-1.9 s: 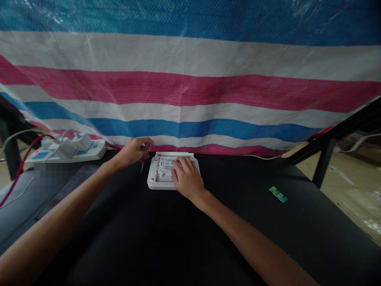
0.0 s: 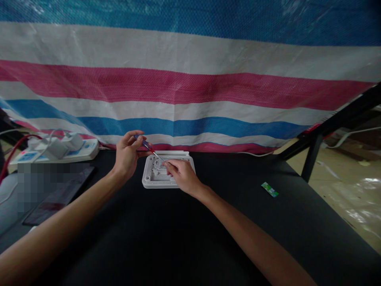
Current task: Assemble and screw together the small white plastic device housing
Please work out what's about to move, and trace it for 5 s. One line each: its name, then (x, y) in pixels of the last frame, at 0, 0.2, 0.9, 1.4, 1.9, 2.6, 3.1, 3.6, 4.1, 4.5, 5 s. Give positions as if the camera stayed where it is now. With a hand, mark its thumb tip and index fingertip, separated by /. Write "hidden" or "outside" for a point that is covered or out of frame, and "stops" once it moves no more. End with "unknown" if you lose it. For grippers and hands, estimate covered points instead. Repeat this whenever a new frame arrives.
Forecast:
purple and red handled screwdriver: (151, 149) (149, 147) (148, 147) (150, 150) (151, 151) (152, 151) (152, 151) (151, 151) (152, 151) (146, 156) (148, 160)
tiny dark screw: hidden hidden hidden hidden (169, 163) (169, 163) (169, 163) (169, 163) (171, 165) (153, 176) (148, 178)
left hand: (146, 138)/(144, 134) (143, 136)/(142, 133) (143, 136)/(141, 133) (144, 138)/(142, 134) (144, 139)/(142, 136) (144, 139)/(141, 137) (144, 139)/(142, 136) (144, 139)/(141, 137) (145, 139)/(141, 135) (149, 140)/(147, 138) (153, 153)/(153, 151)
right hand: (164, 163)/(165, 174) (166, 161)/(162, 169) (163, 164)/(165, 174) (167, 158)/(174, 173) (168, 158)/(175, 171) (168, 160)/(174, 172) (169, 160)/(175, 172) (168, 161)/(171, 170) (171, 156)/(163, 170) (180, 153)/(176, 157) (179, 153)/(175, 158)

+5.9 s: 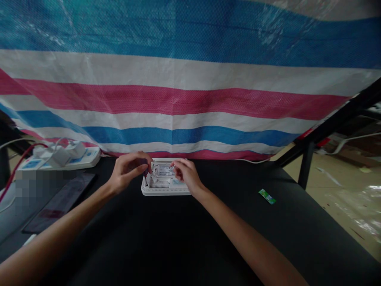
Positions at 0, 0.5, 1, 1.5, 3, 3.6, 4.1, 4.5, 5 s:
left hand: (149, 166)/(152, 164) (148, 166)/(152, 163) (144, 170)/(141, 159) (144, 176)/(148, 166) (145, 170)/(146, 157) (147, 171)/(147, 158) (149, 168)/(149, 160) (147, 164)/(150, 164) (150, 159)/(144, 168)
right hand: (174, 162)/(171, 166) (168, 169)/(166, 174) stops

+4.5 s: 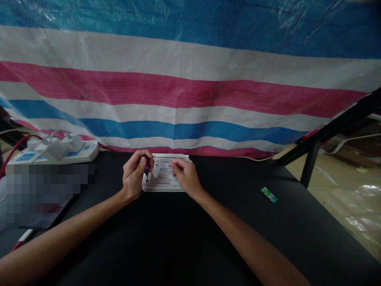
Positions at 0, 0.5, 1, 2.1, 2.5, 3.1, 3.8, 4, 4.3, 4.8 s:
left hand: (147, 160)/(151, 159) (151, 154)/(145, 163) (147, 148)/(140, 165) (151, 156)/(145, 168) (156, 164)/(147, 175) (146, 154)/(145, 168) (150, 154)/(150, 169) (150, 151)/(150, 167) (149, 157)/(141, 171) (147, 152)/(147, 166)

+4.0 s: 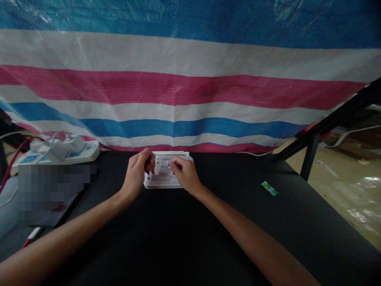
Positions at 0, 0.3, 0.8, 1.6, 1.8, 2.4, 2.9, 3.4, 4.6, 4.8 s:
left hand: (150, 150)/(151, 165) (149, 155)/(142, 169) (147, 150)/(148, 164) (147, 154)/(147, 164) (149, 154)/(149, 164) (151, 150)/(153, 160) (150, 152)/(148, 164) (146, 152)/(145, 163) (149, 151)/(153, 159) (142, 153)/(150, 165)

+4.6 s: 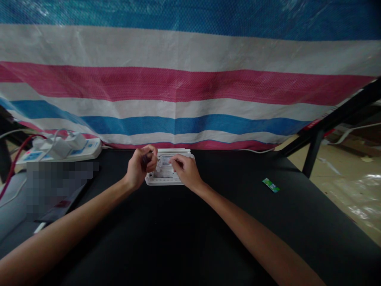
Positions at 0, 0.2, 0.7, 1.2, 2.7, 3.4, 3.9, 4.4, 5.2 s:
left hand: (150, 148)/(154, 156) (144, 150)/(151, 162) (148, 153)/(147, 165) (153, 149)/(156, 155) (146, 147)/(149, 154) (148, 149)/(147, 158) (147, 145)/(152, 155) (145, 148)/(148, 155) (148, 147)/(154, 156)

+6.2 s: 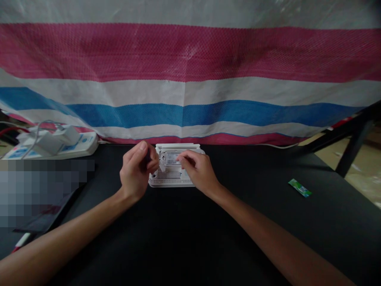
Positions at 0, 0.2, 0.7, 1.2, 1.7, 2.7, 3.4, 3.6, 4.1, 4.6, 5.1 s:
left hand: (149, 144)/(153, 159) (149, 143)/(154, 159) (150, 144)/(154, 161) (149, 144)/(152, 162) (151, 144)/(153, 162) (150, 144)/(148, 161) (157, 148)/(153, 166) (157, 147)/(154, 163) (154, 144)/(153, 162) (148, 144)/(153, 158) (149, 148)/(149, 160)
right hand: (179, 157)/(176, 163) (179, 158)/(176, 163) (181, 155)/(178, 161) (180, 156)/(177, 162) (180, 156)/(177, 161) (180, 153)/(177, 158) (181, 151)/(177, 155) (181, 151)/(177, 156) (184, 149)/(180, 155) (187, 147)/(182, 152) (179, 159)/(175, 152)

